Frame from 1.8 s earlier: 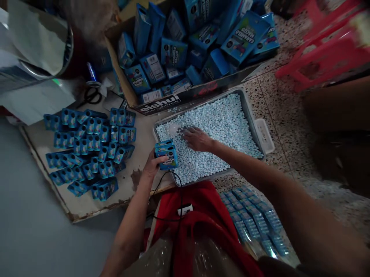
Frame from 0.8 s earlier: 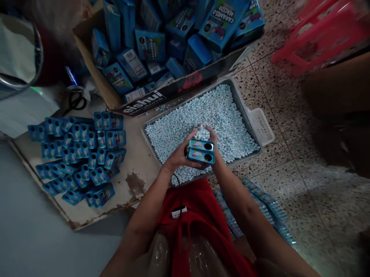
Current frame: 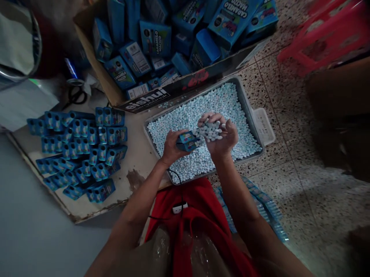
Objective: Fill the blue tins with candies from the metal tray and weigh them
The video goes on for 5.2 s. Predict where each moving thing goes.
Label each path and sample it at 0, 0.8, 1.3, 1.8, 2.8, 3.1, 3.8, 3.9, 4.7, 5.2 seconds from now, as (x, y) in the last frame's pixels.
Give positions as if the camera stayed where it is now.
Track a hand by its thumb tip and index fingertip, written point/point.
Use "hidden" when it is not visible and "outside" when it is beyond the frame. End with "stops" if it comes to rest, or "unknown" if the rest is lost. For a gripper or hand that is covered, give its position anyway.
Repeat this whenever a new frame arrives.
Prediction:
pair of blue candy tins: (188, 142) (174, 134) (182, 130) (193, 147) (172, 149) (165, 140) (171, 148) (172, 149) (168, 141) (162, 145)
left hand: (194, 149)/(185, 131) (180, 145)/(171, 125) (182, 143)/(180, 120) (193, 161)/(194, 132) (178, 157)/(168, 139) (173, 150)/(161, 135) (175, 156)/(169, 141) (175, 155)/(170, 141) (174, 154)/(166, 135) (164, 159)/(159, 138)
right hand: (228, 122)/(197, 115) (201, 110)/(199, 106) (182, 113)/(183, 114) (196, 124)/(194, 130) (184, 139)/(174, 149) (191, 155)/(193, 143) (187, 133)/(191, 130) (190, 136)/(191, 135) (212, 141)/(212, 136) (180, 138)/(186, 137)

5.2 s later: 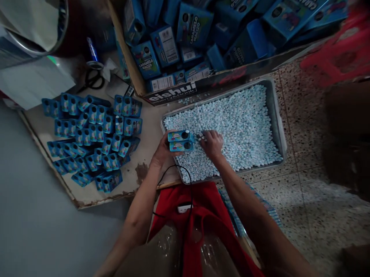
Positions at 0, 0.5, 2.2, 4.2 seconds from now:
pair of blue candy tins: (180, 141) (191, 145) (143, 114) (143, 114)
left hand: (182, 155)/(176, 133) (192, 155)/(190, 135) (134, 123)/(118, 124) unknown
right hand: (198, 135)/(202, 135) (220, 134)/(212, 139) (254, 58)/(260, 48) (186, 103)/(189, 101)

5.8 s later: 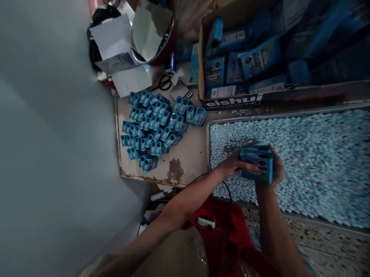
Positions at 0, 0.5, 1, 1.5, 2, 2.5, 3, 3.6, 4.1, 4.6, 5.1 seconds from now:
pair of blue candy tins: (256, 163) (264, 163) (262, 162) (269, 154) (252, 147) (237, 144) (249, 156) (240, 145) (251, 146) (255, 148) (268, 143)
left hand: (260, 172)/(264, 147) (237, 165)/(241, 145) (245, 166)/(248, 146) (248, 162)/(252, 144) (237, 160)/(234, 138) (231, 156)/(225, 138) (230, 159)/(235, 142) (231, 157)/(227, 136) (231, 154)/(230, 135) (235, 155)/(241, 137) (243, 162)/(239, 140)

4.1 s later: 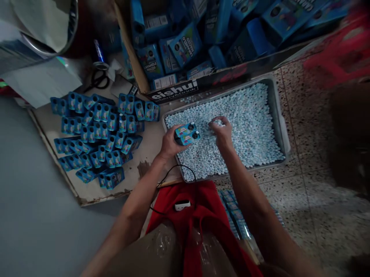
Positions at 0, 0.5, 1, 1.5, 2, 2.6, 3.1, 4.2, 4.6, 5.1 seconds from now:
pair of blue candy tins: (187, 135) (191, 136) (193, 134) (195, 141) (185, 143) (152, 138) (135, 128) stops
pair of blue candy tins: hidden hidden hidden hidden hidden hidden hidden (187, 39) (180, 75) (187, 94)
left hand: (189, 144)/(183, 127) (193, 143)/(192, 126) (199, 147)/(191, 129) (194, 150)/(191, 128) (187, 151)/(183, 134) (162, 141)/(147, 133) (148, 133)/(128, 130) (160, 69)/(163, 56) (154, 69)/(162, 51) (194, 104)/(179, 92)
right hand: (208, 124)/(212, 123) (226, 129)/(208, 126) (205, 149)/(207, 125) (196, 146)/(194, 133) (208, 135)/(209, 123) (213, 122)/(215, 113) (185, 46)/(170, 34) (213, 44)/(227, 38) (206, 62)/(190, 70) (195, 104)/(190, 97)

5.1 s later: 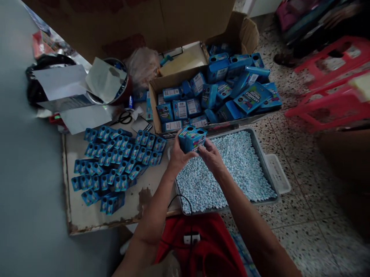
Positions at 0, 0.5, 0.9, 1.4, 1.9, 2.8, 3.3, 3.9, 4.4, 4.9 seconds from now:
pair of blue candy tins: (192, 138) (181, 156) (185, 175) (203, 173) (202, 173) (201, 157) (199, 158) (206, 175) (199, 172) (196, 166)
left hand: (196, 147)/(186, 136) (187, 162)/(173, 152) (189, 185)/(182, 167) (207, 180)/(202, 161) (206, 187)/(199, 166) (209, 168)/(201, 151) (207, 168)/(197, 152) (205, 189)/(206, 168) (202, 184)/(201, 166) (203, 177)/(196, 160)
right hand: (197, 146)/(194, 139) (192, 160)/(193, 154) (199, 154)/(196, 148) (208, 157)/(202, 156) (220, 155)/(217, 157) (238, 147)/(225, 150) (225, 156)/(215, 161) unknown

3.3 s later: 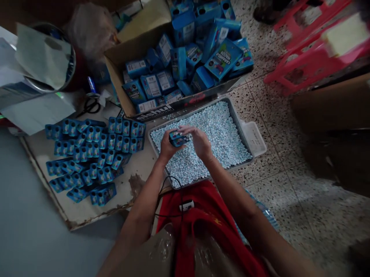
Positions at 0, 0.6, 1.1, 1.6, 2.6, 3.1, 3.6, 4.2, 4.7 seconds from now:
pair of blue candy tins: (178, 138) (188, 154) (181, 153) (176, 147) (172, 150) (171, 151) (177, 152) (176, 157) (159, 157)
left hand: (187, 147)/(176, 133) (188, 167)/(188, 148) (184, 162)/(181, 146) (185, 156)/(176, 141) (174, 157)/(168, 143) (169, 157)/(167, 143) (177, 160)/(176, 146) (172, 162)/(173, 149) (162, 162)/(153, 151)

